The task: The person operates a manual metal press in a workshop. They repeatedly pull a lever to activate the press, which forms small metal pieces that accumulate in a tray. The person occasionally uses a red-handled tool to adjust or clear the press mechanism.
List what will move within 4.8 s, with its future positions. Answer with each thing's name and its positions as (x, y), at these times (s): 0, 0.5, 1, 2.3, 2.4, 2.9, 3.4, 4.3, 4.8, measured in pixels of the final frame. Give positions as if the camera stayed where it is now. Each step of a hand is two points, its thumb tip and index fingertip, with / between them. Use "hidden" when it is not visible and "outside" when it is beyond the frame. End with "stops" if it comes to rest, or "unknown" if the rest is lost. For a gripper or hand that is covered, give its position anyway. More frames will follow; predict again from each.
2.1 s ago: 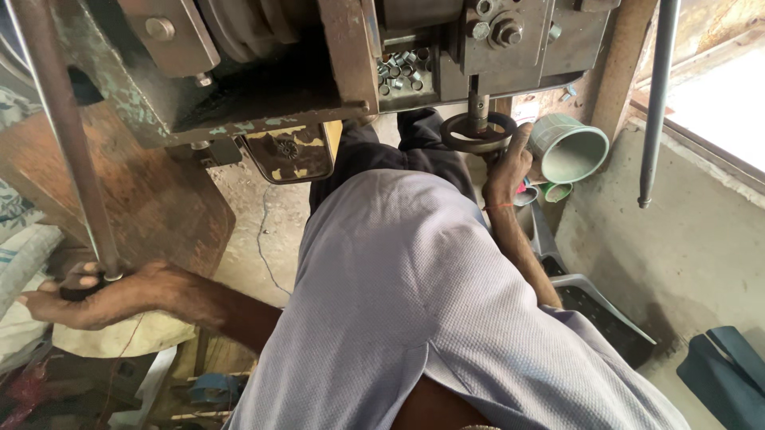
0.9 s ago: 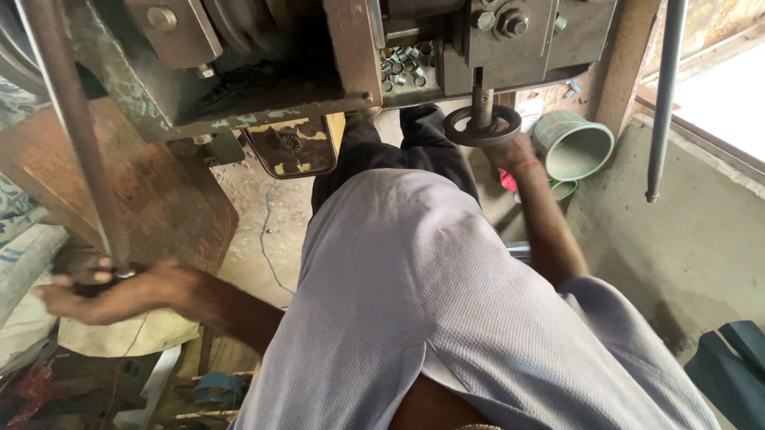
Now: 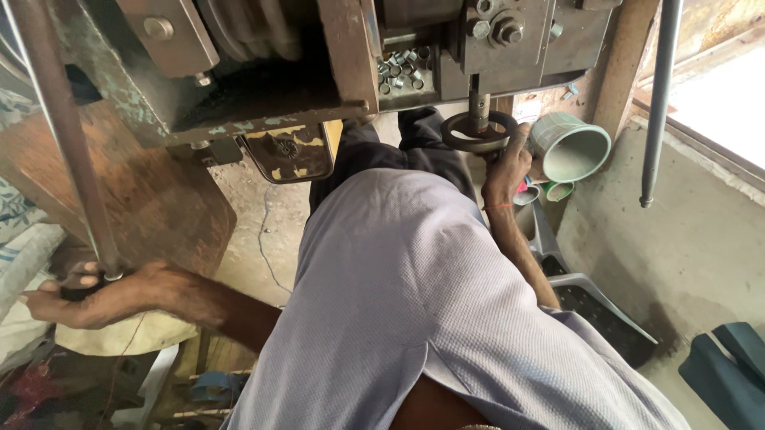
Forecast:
left hand: (37, 308)/(39, 283) (48, 301)/(44, 276) (36, 298)/(59, 281) (43, 307)/(27, 284) (40, 307)/(42, 277) (41, 306)/(60, 280) (46, 307)/(62, 287) (38, 309)/(42, 281) (43, 303)/(65, 283)
right hand: (530, 130)/(492, 131) (472, 139)/(460, 155) (448, 156)/(441, 155) (539, 121)/(499, 126) (541, 117)/(500, 133) (502, 140)/(495, 140) (473, 136)/(467, 130) (529, 126)/(493, 123) (470, 139)/(465, 164)

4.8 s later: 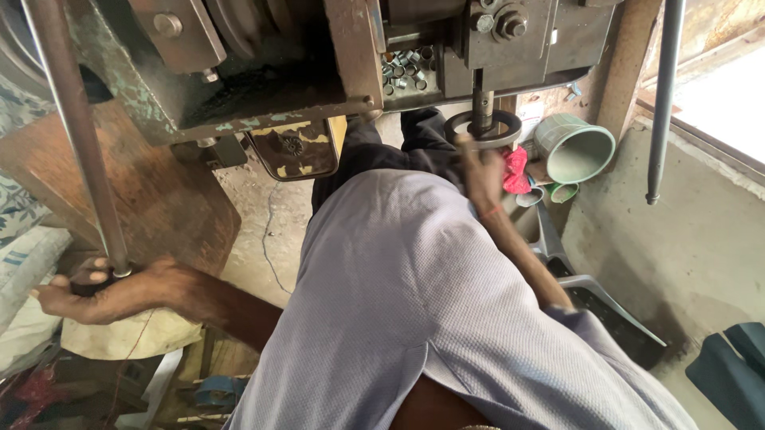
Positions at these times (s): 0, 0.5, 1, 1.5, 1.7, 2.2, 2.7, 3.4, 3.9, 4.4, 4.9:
left hand: (50, 301)/(72, 281) (46, 296)/(67, 280) (44, 299)/(63, 278) (44, 307)/(49, 277) (46, 306)/(49, 274) (50, 302)/(55, 275) (60, 300)/(72, 279) (40, 300)/(52, 277) (53, 307)/(52, 277) (45, 301)/(62, 279) (60, 296)/(74, 281)
right hand: (472, 140)/(467, 165) (451, 160)/(451, 161) (470, 154)/(464, 156) (509, 134)/(481, 147) (537, 127)/(497, 127) (452, 139)/(449, 145) (460, 140)/(456, 129) (448, 151)/(448, 151) (541, 123)/(502, 132) (488, 139)/(490, 144) (477, 135)/(477, 125)

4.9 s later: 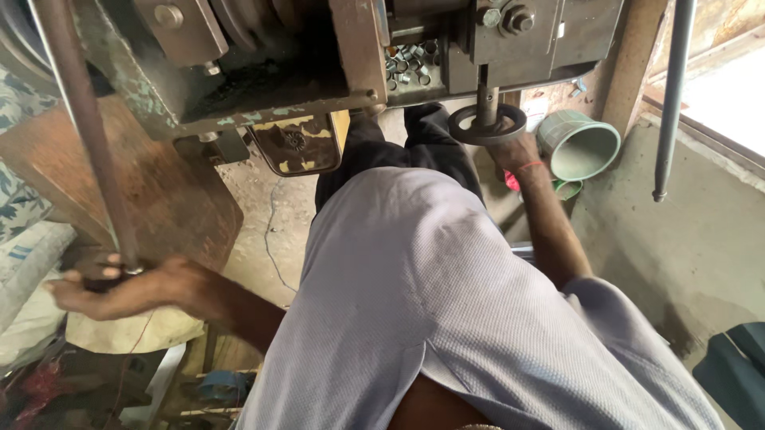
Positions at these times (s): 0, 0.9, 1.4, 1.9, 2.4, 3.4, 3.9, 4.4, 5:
left hand: (64, 295)/(78, 280) (51, 302)/(69, 277) (53, 303)/(70, 279) (54, 298)/(75, 279) (47, 300)/(56, 278) (51, 307)/(68, 274) (53, 297)/(76, 281) (66, 300)/(91, 288) (47, 300)/(70, 278)
right hand: (479, 132)/(479, 122) (537, 126)/(503, 120) (485, 139)/(473, 151) (461, 158)/(456, 156) (468, 157)/(462, 144) (545, 121)/(504, 132) (458, 126)/(460, 125) (484, 135)/(481, 121) (448, 146)/(451, 147)

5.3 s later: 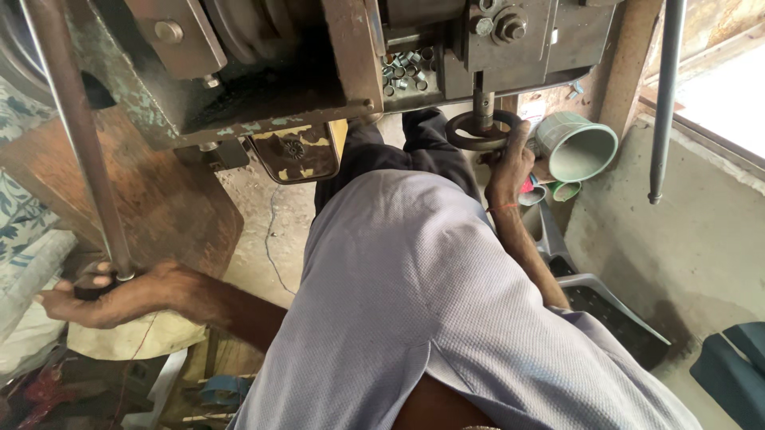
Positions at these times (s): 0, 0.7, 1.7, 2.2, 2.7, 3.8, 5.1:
long steel lever: (81, 140) (86, 140) (135, 158) (229, 196) (248, 196) (221, 191) (204, 205)
black handwheel: (483, 130) (487, 129) (476, 140) (469, 232) stops
left hand: (57, 309)/(71, 282) (57, 302)/(80, 284) (142, 254)/(127, 251) (276, 255)/(254, 232) (295, 252)/(271, 230) (270, 248)/(247, 226) (258, 262)/(237, 240)
right hand: (529, 125)/(492, 129) (488, 135)/(480, 156) (446, 153)/(439, 144) (555, 89)/(573, 94) outside (427, 193)/(437, 179) (381, 180)/(390, 166)

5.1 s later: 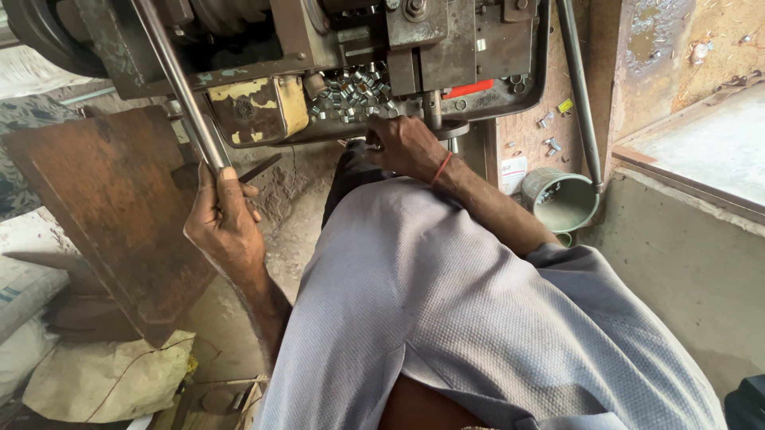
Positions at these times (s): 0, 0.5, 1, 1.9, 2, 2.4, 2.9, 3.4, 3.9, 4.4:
long steel lever: (183, 93) (187, 98) (191, 101) (185, 99) (182, 102) (192, 107) (196, 111) (196, 113) (188, 114) (218, 118)
small metal ring: hidden hidden hidden (472, 64) (462, 62) (400, 71) (396, 65) (392, 68) (403, 78) (379, 135)
left hand: (227, 167)/(210, 146) (232, 171)/(214, 152) (235, 172)/(218, 154) (227, 173)/(211, 154) (224, 172)/(206, 151) (231, 170)/(214, 151) (232, 169)/(217, 155) (231, 172)/(212, 156) (226, 175)/(208, 168) (393, 164)/(372, 130)
right hand: (361, 145)/(370, 132) outside outside (500, 70)/(477, 77) (479, 71)/(457, 74) (397, 99)/(396, 82) (398, 91)/(397, 79) (392, 87)/(440, 62) (400, 93)/(450, 64) (388, 147)/(384, 121)

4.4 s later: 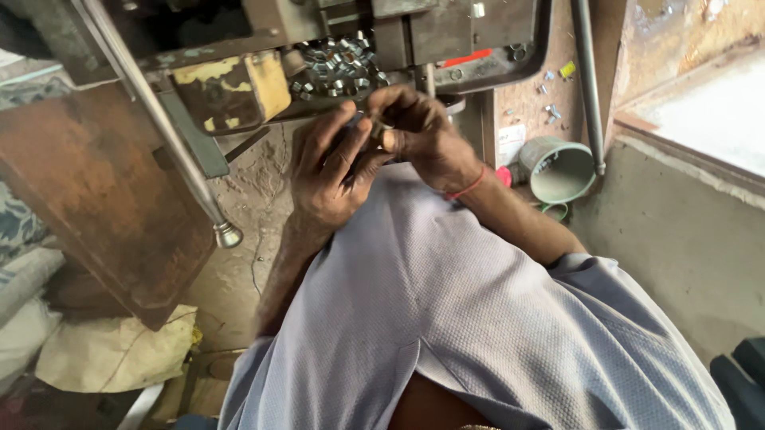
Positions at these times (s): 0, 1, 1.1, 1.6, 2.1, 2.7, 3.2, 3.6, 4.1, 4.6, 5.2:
small metal ring: (372, 125) (360, 140) (357, 143) (366, 90) (381, 106) (379, 104) (390, 114) (395, 140) (403, 146) (354, 120) hidden
red cylindrical tool: (465, 57) (472, 53) (471, 51) (529, 81) (442, 110) (423, 104) (430, 116) (415, 142) (422, 149) (513, 92) (485, 49)
left hand: (388, 156)/(364, 122) (365, 155)/(356, 127) (360, 154)/(350, 128) (352, 99)/(362, 70) (376, 124)/(370, 84) (376, 111)/(375, 88) (390, 125)/(385, 99) (406, 153)/(399, 128) (415, 158)/(406, 140) (365, 123)/(360, 110) (308, 135)/(297, 127)
right hand: (382, 140)/(377, 109) (471, 44)/(477, 24) (470, 46)/(475, 31) (520, 93)/(532, 83) (443, 135)/(457, 102) (426, 122)/(434, 98) (426, 130)/(435, 104) (407, 160)/(410, 125) (409, 166)/(424, 139) (509, 84)/(501, 96) (501, 47)/(502, 34)

